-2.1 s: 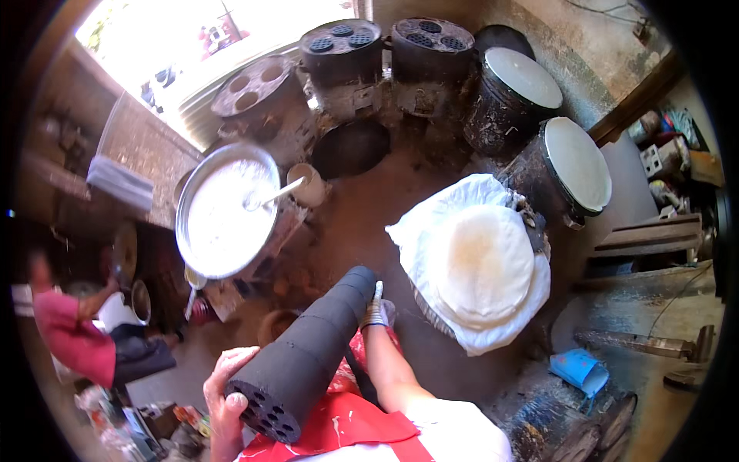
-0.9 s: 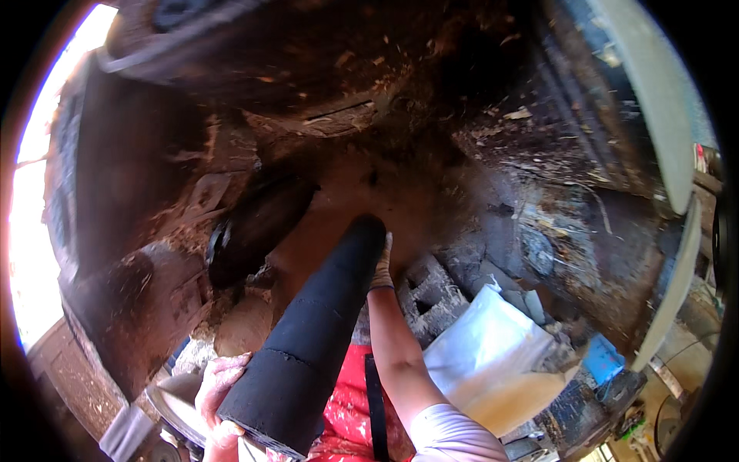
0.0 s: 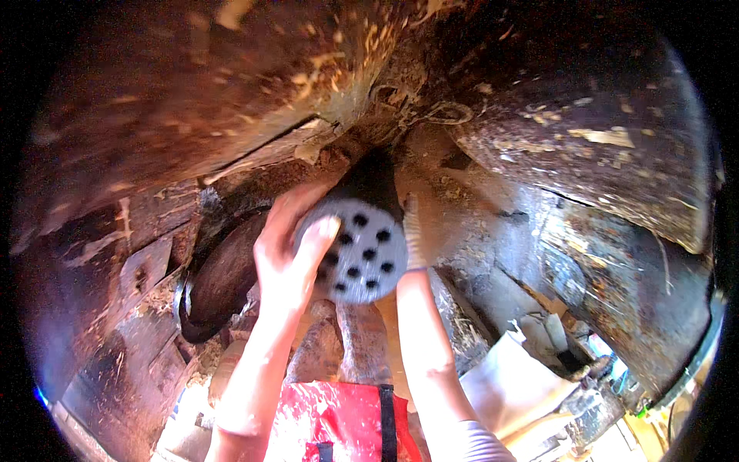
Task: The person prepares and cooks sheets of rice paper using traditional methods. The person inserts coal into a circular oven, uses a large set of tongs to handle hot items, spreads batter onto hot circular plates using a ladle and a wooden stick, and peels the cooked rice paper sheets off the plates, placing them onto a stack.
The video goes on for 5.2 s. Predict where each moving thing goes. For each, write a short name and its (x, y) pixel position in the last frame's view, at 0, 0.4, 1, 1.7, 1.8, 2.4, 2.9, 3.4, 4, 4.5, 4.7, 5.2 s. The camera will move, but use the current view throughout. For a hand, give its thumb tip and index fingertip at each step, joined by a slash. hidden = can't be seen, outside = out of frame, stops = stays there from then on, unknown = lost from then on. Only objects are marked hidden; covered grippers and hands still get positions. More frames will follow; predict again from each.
black honeycomb coal briquette: (353, 249) (411, 174) (385, 174) (375, 166) (383, 179) (385, 180) (380, 179) (375, 177) (383, 179) (383, 173) (401, 188) (322, 456)
left hand: (339, 224)/(327, 191) (382, 149)/(355, 141) (284, 304)/(272, 285) (319, 147)/(319, 133) (315, 154)/(319, 143) (294, 170)/(297, 153) (312, 134)/(319, 128) (311, 141)/(300, 134) (300, 160)/(299, 147) (266, 296)/(261, 276) (244, 392)/(239, 371) outside
right hand: (410, 200)/(399, 194) (395, 231)/(459, 178) (376, 234)/(426, 114) (367, 221)/(413, 107) (374, 229)/(421, 118) (376, 231)/(425, 120) (370, 232)/(420, 115) (366, 228)/(420, 115) (375, 230)/(426, 119) (381, 227)/(442, 125) (403, 241)/(474, 128) outside/(266, 444)

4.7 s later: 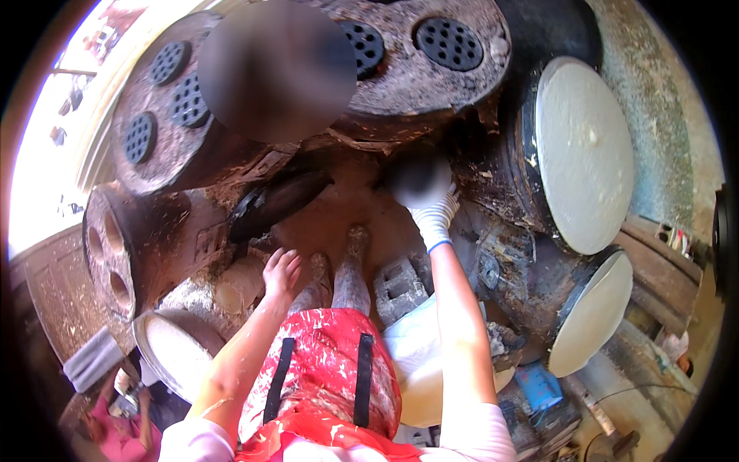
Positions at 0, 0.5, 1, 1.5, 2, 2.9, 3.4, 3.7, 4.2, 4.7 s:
black honeycomb coal briquette: (413, 177) (366, 242) (96, 269) (99, 252) (112, 247) (110, 239) stops
black honeycomb coal briquette: hidden hidden hidden hidden hidden hidden (390, 186) (268, 248) (98, 305) (121, 301)
left hand: (289, 254)/(282, 249) (315, 350)/(306, 325) (271, 347)/(266, 324) (252, 349)/(252, 329) (251, 350)/(252, 332) (310, 374)/(305, 360) (314, 373)/(309, 361) (306, 368)/(301, 352) (270, 372)/(267, 355) (269, 372)/(265, 356)
right hand: (407, 196)/(446, 164) (366, 272)/(375, 202) (109, 297)/(64, 244) (107, 265)/(79, 241) (116, 262)/(96, 236) (391, 211)/(424, 175) (389, 207)/(410, 171) (277, 283)/(240, 214) (99, 319)/(72, 306) (121, 314)/(100, 303)

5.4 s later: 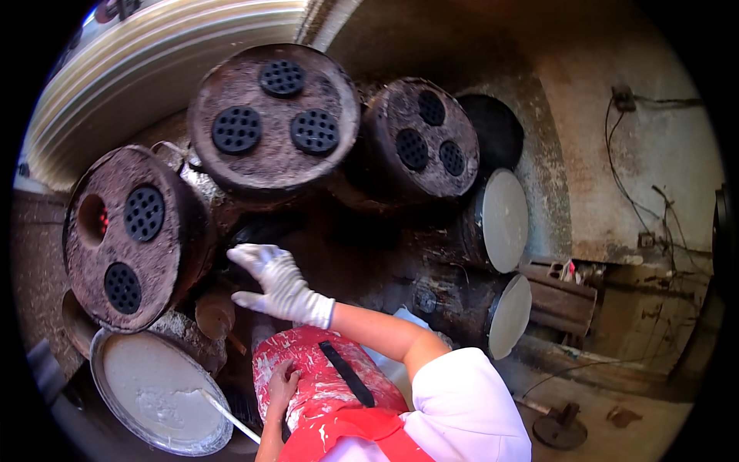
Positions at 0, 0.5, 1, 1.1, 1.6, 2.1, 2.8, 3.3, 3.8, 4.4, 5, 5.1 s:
black honeycomb coal briquette: hidden hidden (362, 225) (362, 231) (300, 254) (68, 233) (87, 224) stops
long metal tongs: hidden hidden hidden hidden hidden hidden hidden hidden hidden (439, 240) (138, 280) (53, 283)
left hand: (298, 372)/(291, 361) (310, 377)/(302, 369) (313, 376)/(304, 367) (314, 376)/(305, 368) (311, 356)/(306, 345) (286, 352)/(282, 342) (276, 365)/(272, 353) (288, 371)/(284, 362) (293, 382)/(289, 375) (310, 362)/(304, 355) (282, 344)/(280, 331) (280, 344)/(280, 332)
right hand: (242, 298)/(238, 251) (370, 249)/(393, 231) (362, 239)/(379, 219) (363, 249)/(378, 226) (324, 282)/(296, 216) (85, 236)/(53, 206) (85, 249)/(68, 209) (354, 265)/(359, 264) (378, 211)/(389, 210) (458, 244)/(467, 237) unknown

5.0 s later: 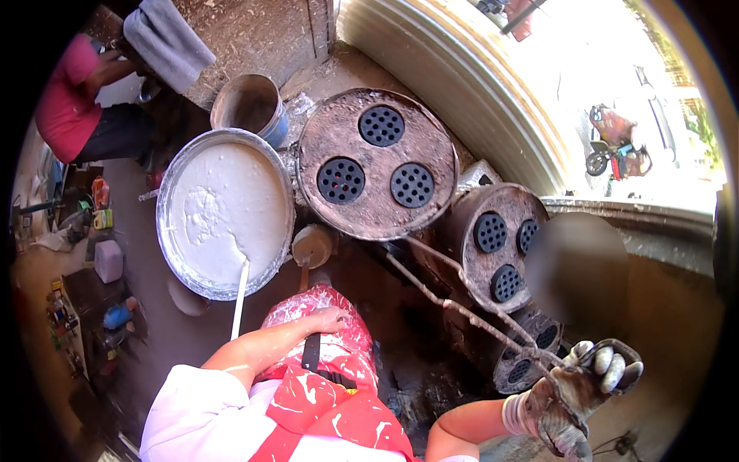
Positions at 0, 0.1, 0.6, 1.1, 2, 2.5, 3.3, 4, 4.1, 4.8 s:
long metal tongs: (508, 335) (508, 294) (431, 159) (452, 157) (379, 108) (380, 88) (499, 130) (513, 99) (513, 96) (501, 87)
left hand: (343, 327)/(348, 318) (343, 326)/(348, 318) (344, 324)/(347, 317) (340, 325)/(344, 320) (339, 325)/(341, 320) (336, 324)/(339, 319) (332, 316)/(336, 308) (319, 320)/(323, 312) stops
right hand: outside/(624, 360) outside/(641, 313) (532, 391)/(562, 83) (657, 307)/(595, 71) (506, 216)/(468, 33) (483, 159)/(469, 13) (659, 167)/(630, 74) (615, 80)/(612, 62) (607, 73)/(608, 59) (606, 47)/(599, 36)

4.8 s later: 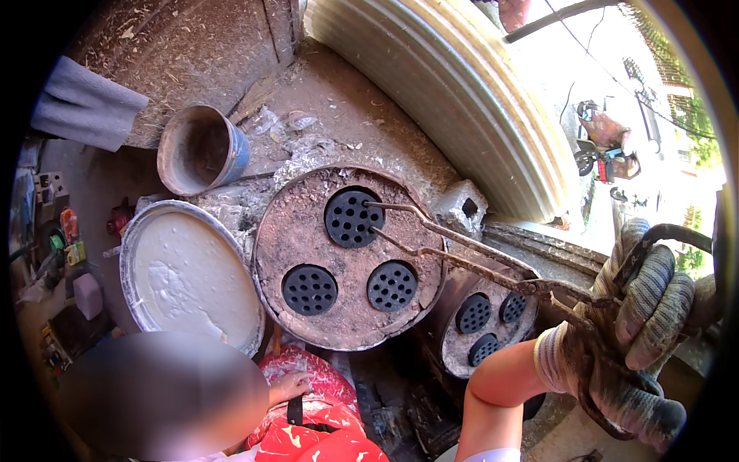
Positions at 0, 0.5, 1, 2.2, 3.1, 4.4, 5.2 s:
long metal tongs: (533, 285) (521, 259) (562, 359) (516, 422) (507, 408) outside (401, 406)
left hand: (310, 388)/(311, 378) (309, 387)/(311, 377) (312, 384)/(314, 374) (304, 383)/(307, 374) (304, 381)/(306, 372) (285, 361)/(289, 354) (299, 376)/(304, 371)
right hand: (664, 406)/(693, 247) (685, 359)/(686, 197) unknown

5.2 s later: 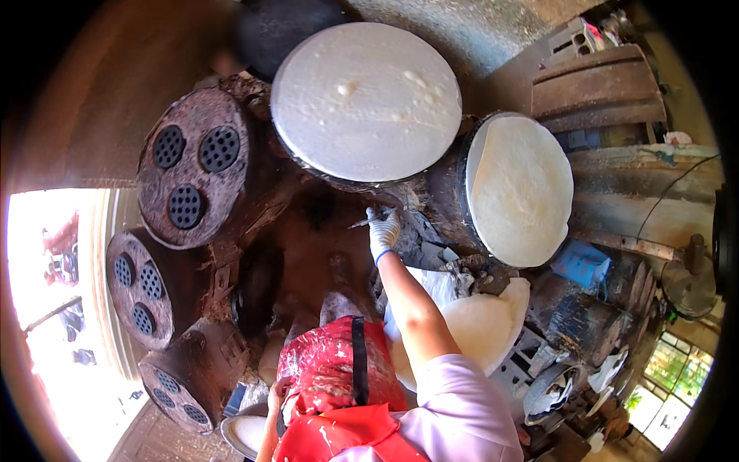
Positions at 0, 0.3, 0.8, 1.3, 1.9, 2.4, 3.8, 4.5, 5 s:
long metal tongs: (367, 221) (388, 202) hidden hidden hidden hidden hidden hidden hidden
round rice paper sheet: (520, 191) (520, 191) (520, 191) (514, 186) (543, 182) (552, 342) (471, 336) stops
left hand: (289, 386)/(289, 378) (281, 380)/(280, 370) (286, 342)/(284, 331) (290, 322)/(291, 312) (281, 319)/(281, 308) (279, 313)/(282, 302) (273, 321)/(281, 314) (278, 320)/(289, 316) (279, 320)/(288, 315)
right hand: (369, 210)/(380, 209) (376, 210)/(398, 205) (491, 280)/(503, 276) (538, 234)/(534, 240) (585, 221)/(576, 229) (574, 354)/(571, 358) (427, 359)/(442, 361) (432, 370)/(423, 369) (442, 366)/(433, 364)

